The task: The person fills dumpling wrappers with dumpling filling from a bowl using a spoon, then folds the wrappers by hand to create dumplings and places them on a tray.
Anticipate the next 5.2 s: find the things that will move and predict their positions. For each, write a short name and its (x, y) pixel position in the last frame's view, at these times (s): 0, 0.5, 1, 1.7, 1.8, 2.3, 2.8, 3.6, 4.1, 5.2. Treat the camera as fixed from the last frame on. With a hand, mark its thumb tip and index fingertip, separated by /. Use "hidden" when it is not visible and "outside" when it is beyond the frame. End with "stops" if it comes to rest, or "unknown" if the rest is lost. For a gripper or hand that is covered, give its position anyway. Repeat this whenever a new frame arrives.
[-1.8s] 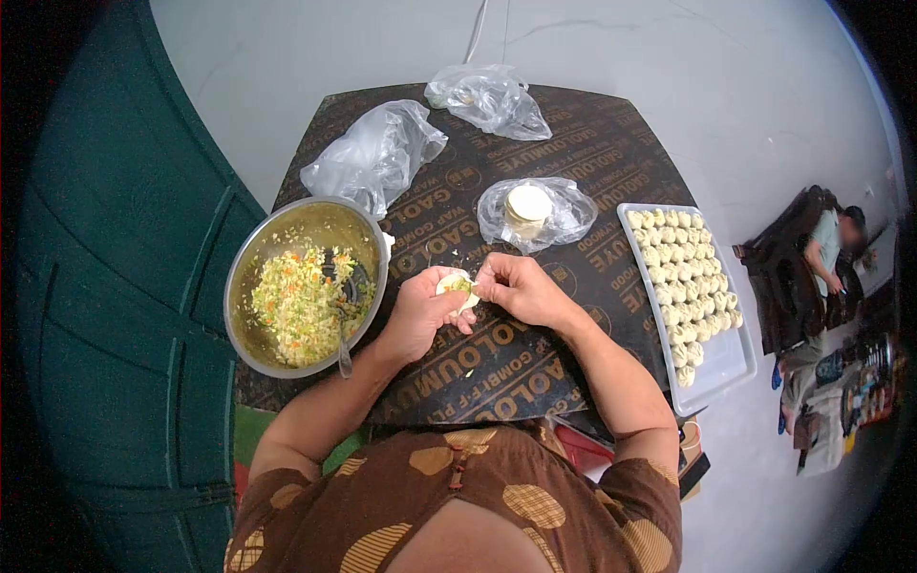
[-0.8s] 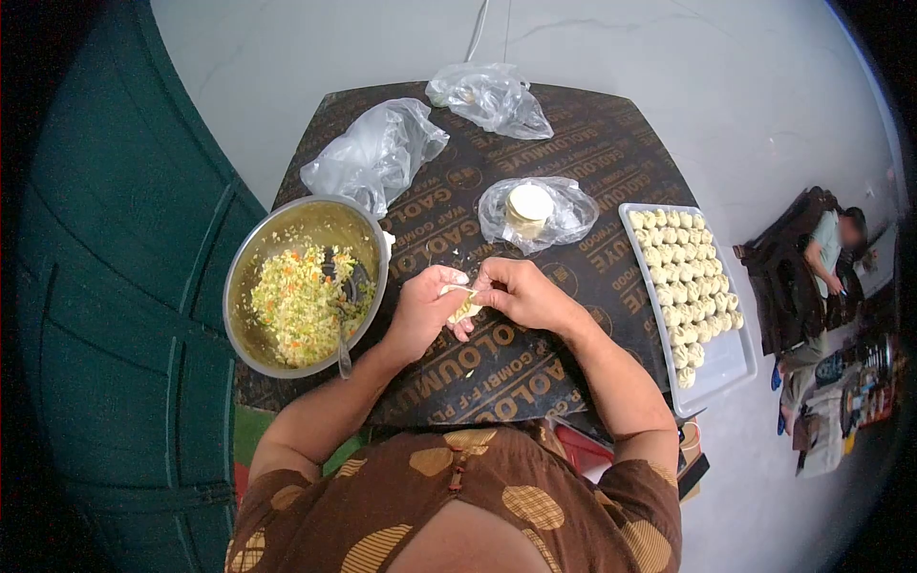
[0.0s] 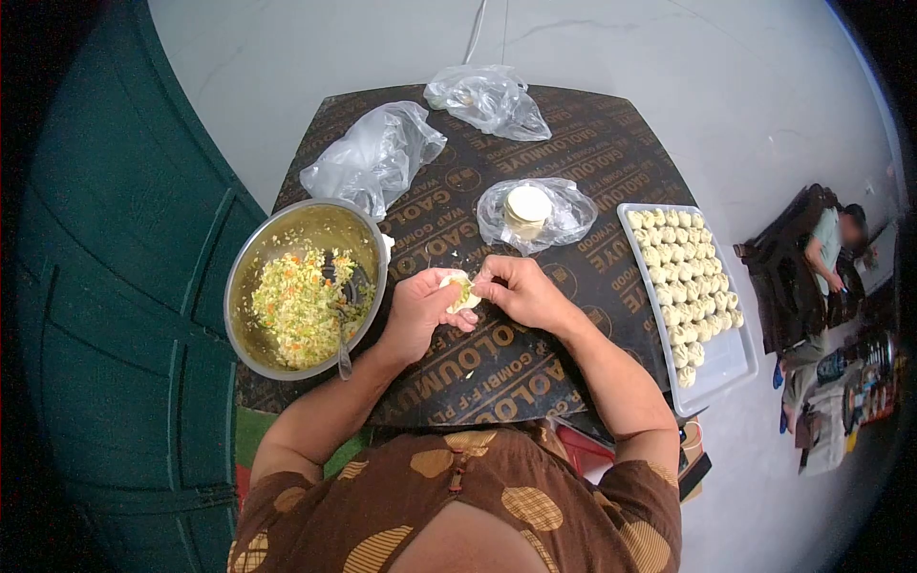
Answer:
left hand: (454, 287)/(465, 281) (459, 294)/(464, 288) (446, 278)/(460, 276) (452, 280)/(458, 279) (453, 282)/(457, 280) (460, 288)/(464, 290) (448, 281)/(452, 275) (451, 285)/(453, 281) (454, 287)/(456, 285) (440, 276)/(444, 278)

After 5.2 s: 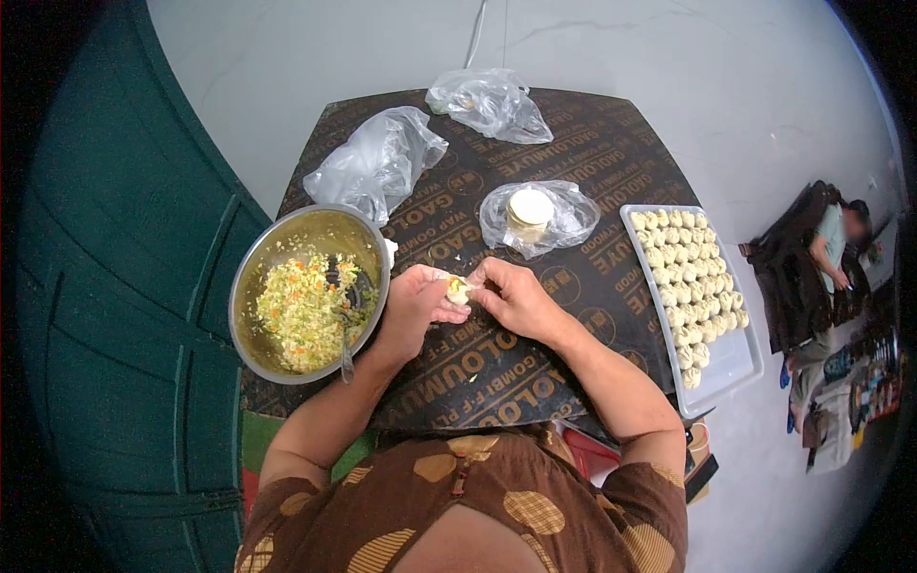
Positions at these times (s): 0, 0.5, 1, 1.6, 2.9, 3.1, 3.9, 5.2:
left hand: (443, 280)/(447, 282) (457, 291)/(460, 289) (454, 290)/(454, 283) (443, 283)/(447, 281) (457, 293)/(457, 291) (459, 296)/(458, 290) (450, 289)/(452, 285) (454, 289)/(450, 285)

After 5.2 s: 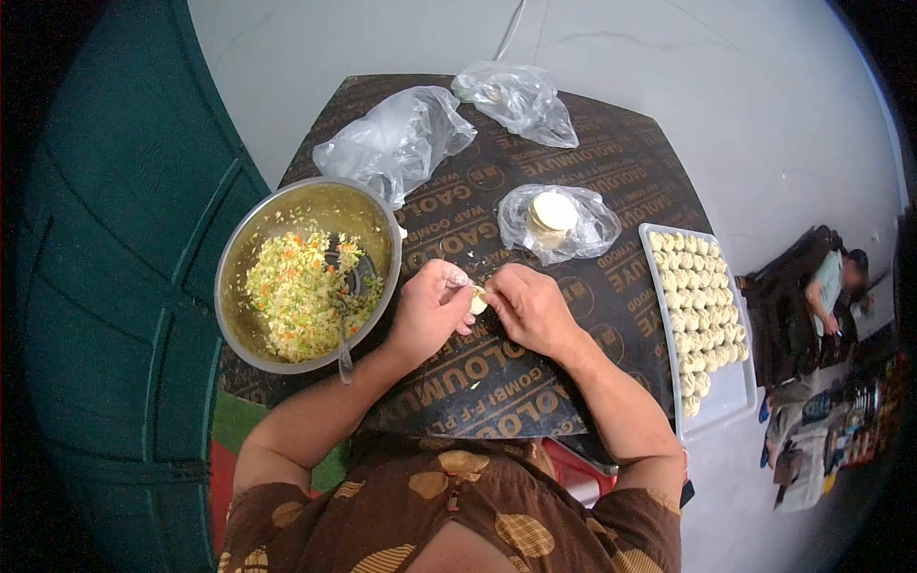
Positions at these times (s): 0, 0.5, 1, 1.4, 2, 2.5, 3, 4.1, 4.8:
left hand: (467, 288)/(462, 283) (463, 295)/(464, 288) (467, 292)/(468, 285) (464, 287)/(470, 271) (468, 293)/(477, 277) (468, 290)/(473, 273) (459, 276)/(473, 276) (462, 282)/(476, 288) (463, 283)/(486, 283)

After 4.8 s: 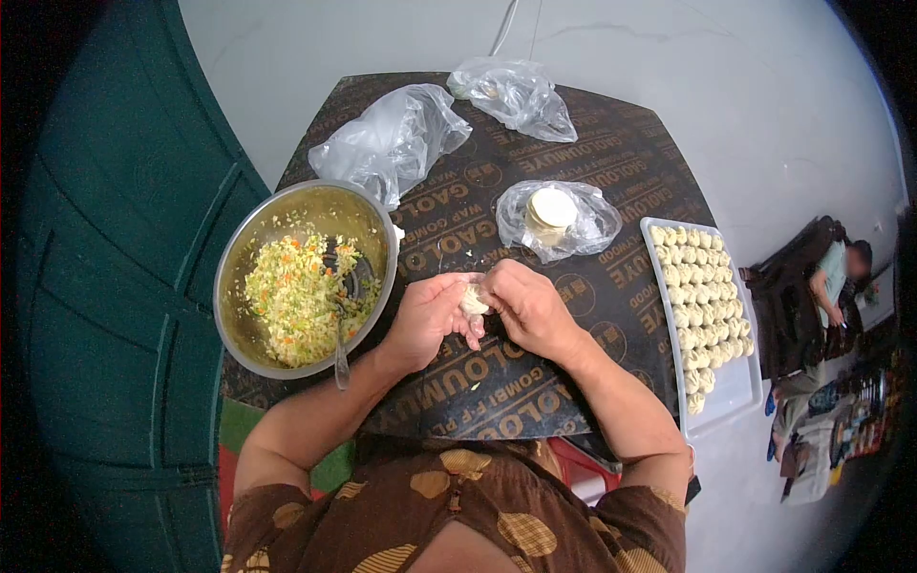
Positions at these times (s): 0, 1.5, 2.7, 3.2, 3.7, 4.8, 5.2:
pleated vegetable dumpling: (474, 299) (479, 305) (478, 283) (474, 291) (472, 287) (489, 313) (534, 334)
left hand: (461, 284)/(484, 283) (467, 288)/(487, 293) (469, 286)/(482, 267) (459, 279)/(473, 276) (459, 279)/(470, 273) (482, 304)/(494, 288) (481, 305)/(490, 287)
right hand: (489, 299)/(494, 296) (490, 301)/(491, 293) (499, 286)/(498, 275) (493, 290)/(493, 281) (502, 278)/(497, 259) (492, 331)/(503, 303) (534, 350)/(548, 325)

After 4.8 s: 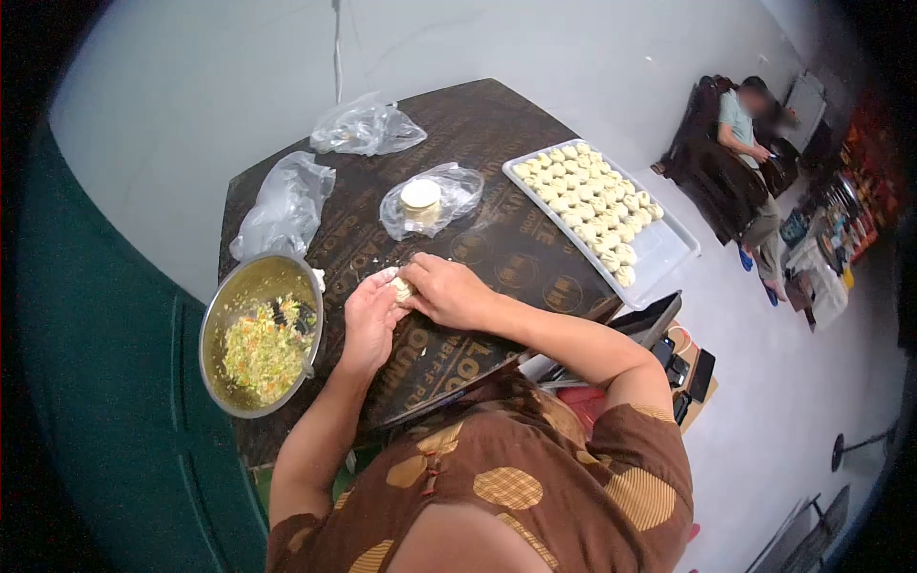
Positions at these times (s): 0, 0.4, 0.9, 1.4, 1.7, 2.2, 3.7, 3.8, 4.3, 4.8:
pleated vegetable dumpling: (401, 289) (437, 284) (624, 232) (653, 278) (644, 288) (638, 288) stops
left hand: (390, 284)/(396, 270) (386, 283)/(390, 270) (375, 280)/(378, 272) (367, 277)/(374, 271) stops
right hand: (408, 300)/(404, 275) (441, 295)/(441, 271) (618, 244)/(626, 225) (652, 287)/(658, 275) (647, 292)/(648, 284) (645, 295)/(641, 282) (640, 291)/(641, 275) (638, 289)/(638, 273) (643, 273)/(640, 267) (642, 261)/(638, 257)

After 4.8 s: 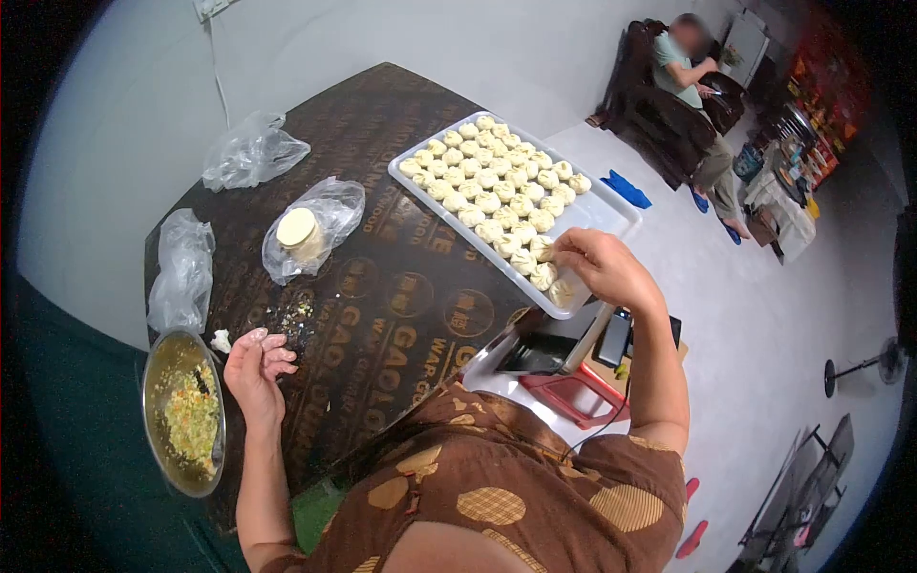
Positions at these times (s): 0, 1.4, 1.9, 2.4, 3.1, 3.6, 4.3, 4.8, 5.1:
vegetable filling scraps: (298, 312) (298, 312) (298, 312) (298, 312) (298, 312) (298, 312) (305, 304) (302, 305) (178, 356)
left hand: (251, 339)/(260, 331) (324, 364)/(255, 338) (329, 326)/(283, 294) (310, 399)/(280, 365) (312, 392)/(297, 367) (310, 406)/(299, 387) (286, 446)/(279, 440) (269, 474)/(264, 470) (225, 503)/(211, 488)
right hand: (564, 257)/(560, 251) (378, 396)/(373, 319) (363, 381)/(362, 302) (300, 363)/(278, 298) (297, 332)/(282, 309) (330, 339)/(324, 302) (314, 310)/(312, 306) (307, 315)/(310, 308) (179, 360)/(181, 352)

